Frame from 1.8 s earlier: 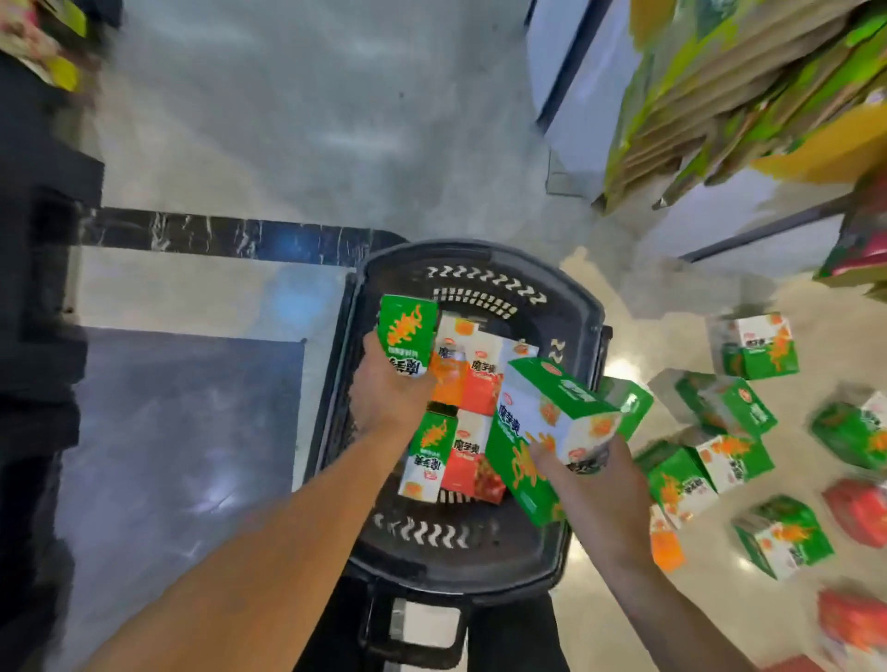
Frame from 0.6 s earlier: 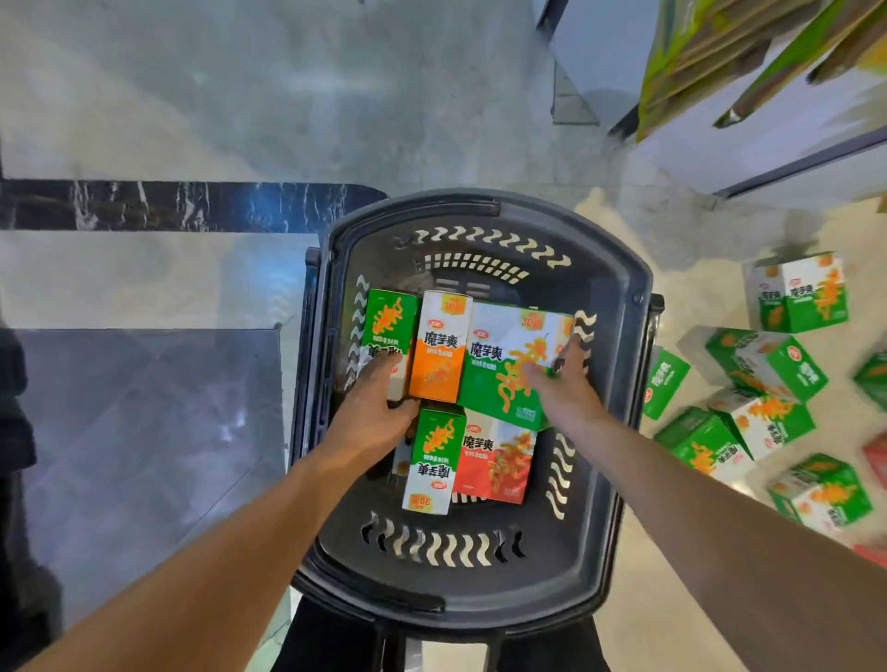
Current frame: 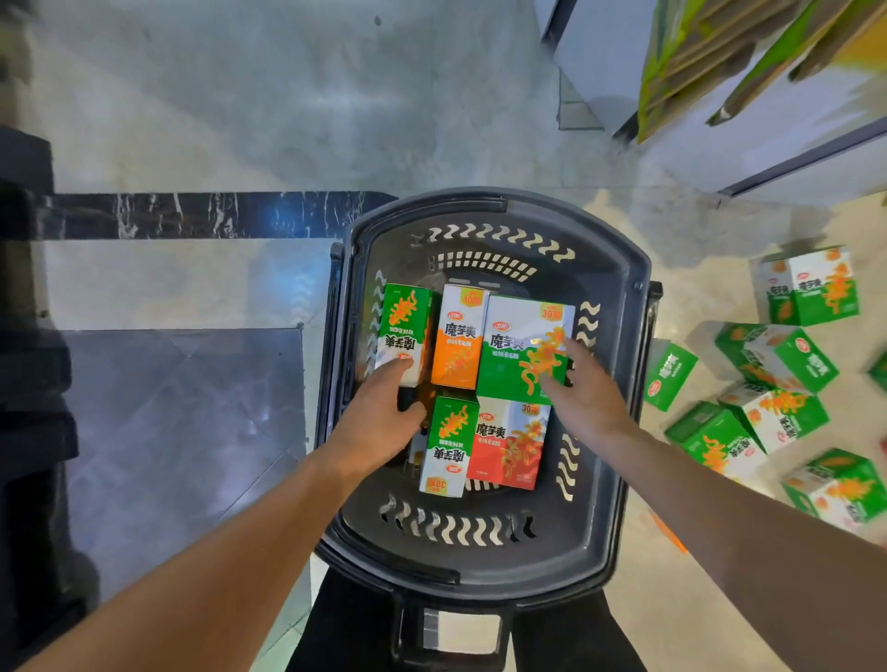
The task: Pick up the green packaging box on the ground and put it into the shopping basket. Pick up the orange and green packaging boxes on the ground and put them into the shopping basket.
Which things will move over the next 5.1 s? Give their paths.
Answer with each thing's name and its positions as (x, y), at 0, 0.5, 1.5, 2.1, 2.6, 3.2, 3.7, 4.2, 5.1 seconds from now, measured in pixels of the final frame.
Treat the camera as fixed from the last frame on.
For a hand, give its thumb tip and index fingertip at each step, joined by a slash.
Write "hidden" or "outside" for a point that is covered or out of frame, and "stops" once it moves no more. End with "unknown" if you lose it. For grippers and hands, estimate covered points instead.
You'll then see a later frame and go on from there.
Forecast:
orange and white snack box: (668, 532) (668, 532) (668, 532) (668, 532) (668, 532) (668, 532) (668, 532) (678, 505) (643, 495)
green and white snack box: (715, 442) (715, 442) (715, 442) (715, 442) (715, 442) (715, 442) (715, 442) (715, 442) (712, 460)
left hand: (419, 400)/(413, 352) (460, 671)/(445, 501) unknown
right hand: (548, 374)/(567, 336) outside/(780, 545) unknown

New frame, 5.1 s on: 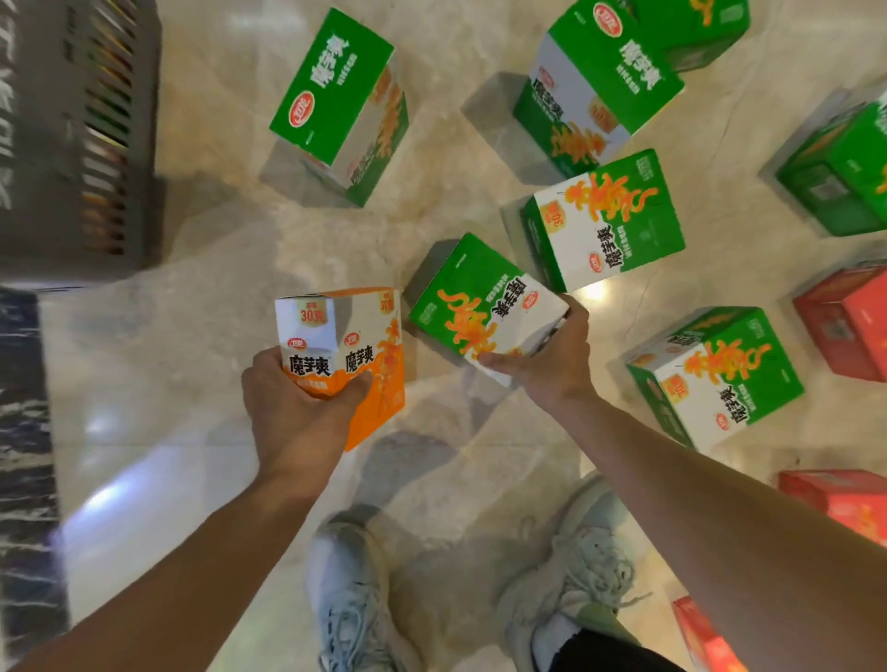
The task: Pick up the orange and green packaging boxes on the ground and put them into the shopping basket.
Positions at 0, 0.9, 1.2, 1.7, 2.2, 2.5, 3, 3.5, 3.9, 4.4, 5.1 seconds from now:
orange and white snack box: (342, 360) (296, 360) hidden hidden hidden hidden hidden outside outside outside outside
green and white snack box: (488, 308) (472, 334) hidden hidden hidden hidden hidden hidden outside outside outside
left hand: (377, 370)/(311, 354) (312, 375)/(223, 339) unknown
right hand: (464, 352)/(543, 304) (455, 362)/(532, 271) unknown

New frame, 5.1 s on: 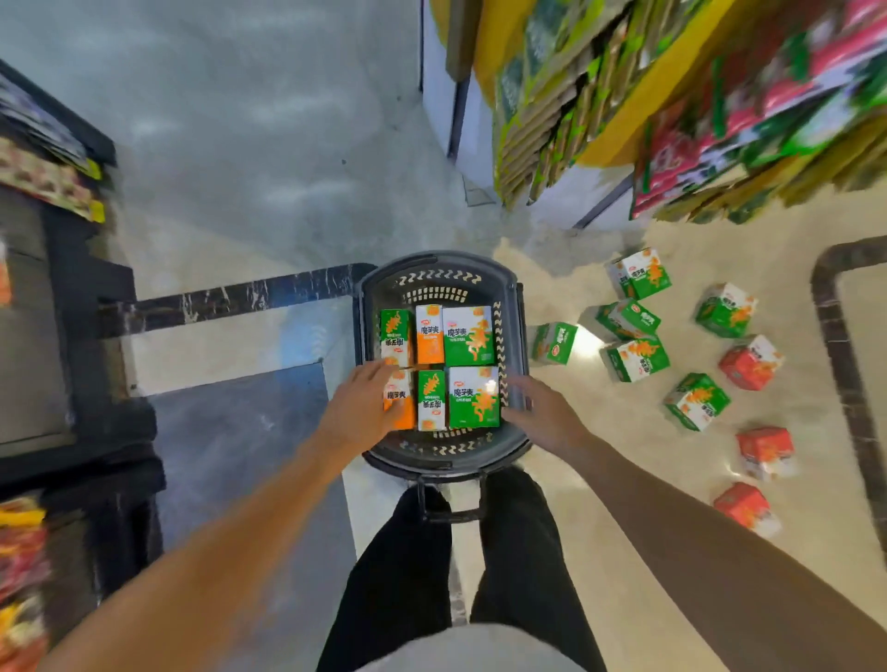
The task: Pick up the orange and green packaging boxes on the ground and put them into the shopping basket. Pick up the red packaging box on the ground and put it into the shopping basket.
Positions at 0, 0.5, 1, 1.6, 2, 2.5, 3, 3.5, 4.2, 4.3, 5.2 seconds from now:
red and white snack box: (747, 510) (747, 510) (747, 510) (747, 510) (747, 510) (747, 510) (747, 510) (742, 515) (738, 534) (752, 542) outside
red and white snack box: hidden hidden (774, 629) (774, 629) (774, 629) (774, 629) (774, 629) (757, 620) (771, 638) (786, 645) outside
left hand: (399, 401)/(394, 364) (419, 464)/(420, 402) outside/(735, 592) outside outside outside (817, 574)/(814, 554) (746, 535)/(768, 512) (745, 542)/(765, 526) (756, 550)/(779, 536) outside
right hand: (502, 416)/(509, 382) (647, 542)/(660, 484) outside outside outside outside outside (736, 646)/(770, 634) (756, 644)/(778, 654) (769, 647)/(790, 665) outside

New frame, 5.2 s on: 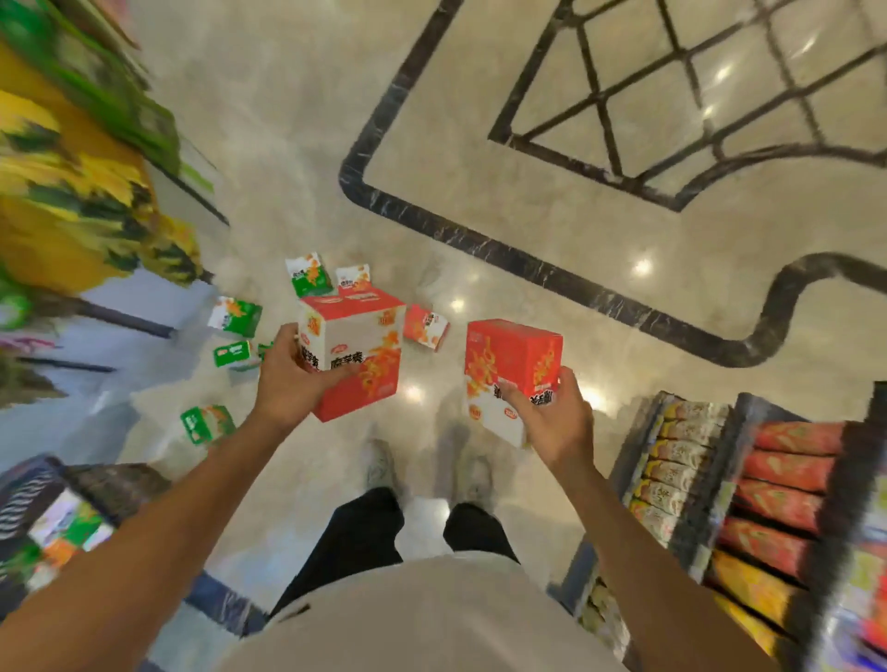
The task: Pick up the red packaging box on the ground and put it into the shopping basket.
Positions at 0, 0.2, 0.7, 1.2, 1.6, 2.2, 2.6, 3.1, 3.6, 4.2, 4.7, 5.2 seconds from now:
red and white snack box: (352, 353) (264, 389) outside outside outside outside outside outside outside (6, 554) (38, 511) (24, 520)
red and white snack box: (511, 380) (458, 358) (54, 543) outside outside outside outside outside (11, 531) outside outside hidden
left hand: (357, 374)/(320, 337) (263, 416)/(204, 385) outside outside outside outside outside outside outside outside outside outside
right hand: (504, 384)/(536, 374) (446, 372)/(484, 342) (32, 586)/(57, 491) outside outside outside outside outside (36, 526)/(21, 507) outside outside outside

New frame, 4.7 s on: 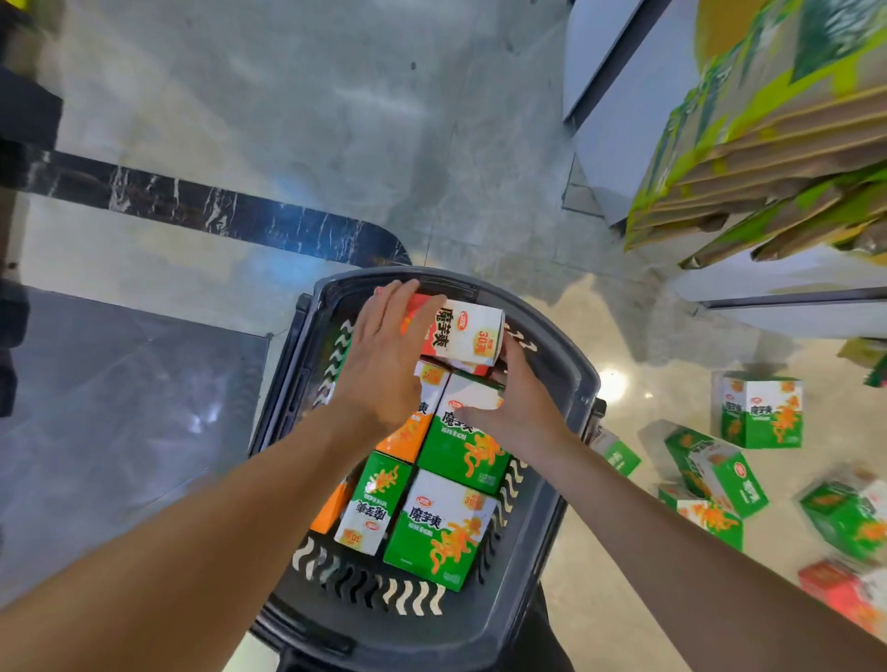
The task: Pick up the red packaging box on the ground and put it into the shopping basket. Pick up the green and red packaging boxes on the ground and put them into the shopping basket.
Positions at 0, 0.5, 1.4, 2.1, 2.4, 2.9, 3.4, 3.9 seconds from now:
left hand: (411, 370)/(438, 292) (431, 360)/(404, 297) (297, 565)/(320, 438) unknown
right hand: (450, 415)/(486, 330) (453, 427)/(481, 351) (564, 617)/(556, 521) unknown

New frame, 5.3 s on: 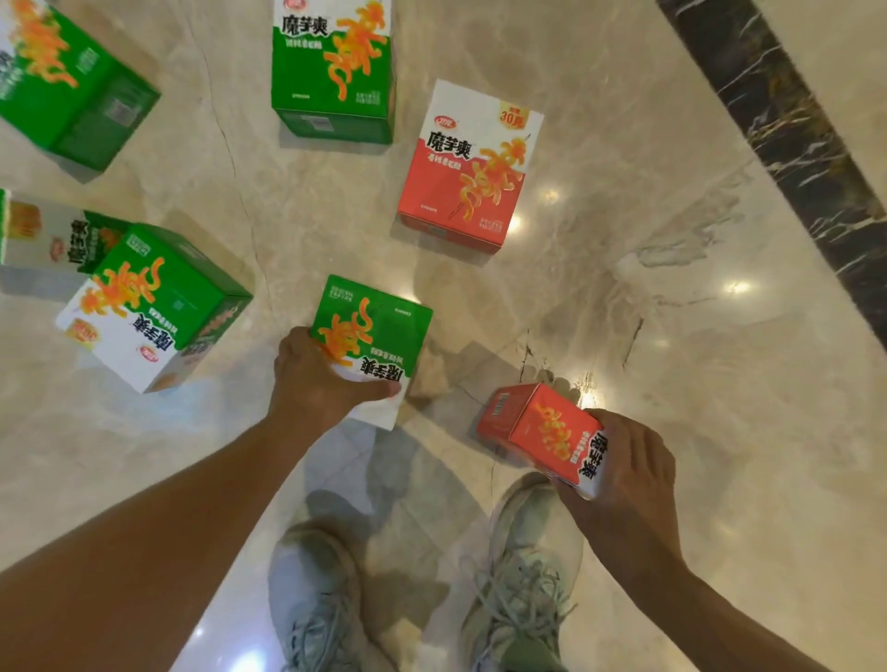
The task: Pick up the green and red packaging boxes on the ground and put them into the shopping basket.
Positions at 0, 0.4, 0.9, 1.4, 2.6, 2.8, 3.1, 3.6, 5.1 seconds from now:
green and white snack box: (367, 349) (392, 358) (189, 486) hidden hidden hidden hidden hidden hidden
red and white snack box: (546, 435) (550, 430) (649, 480) hidden hidden hidden hidden hidden hidden
left hand: (404, 384)/(328, 352) (407, 393)/(329, 335) (225, 540)/(114, 475) unknown
right hand: (543, 479)/(589, 420) (550, 482)/(595, 422) (642, 584)/(771, 445) unknown

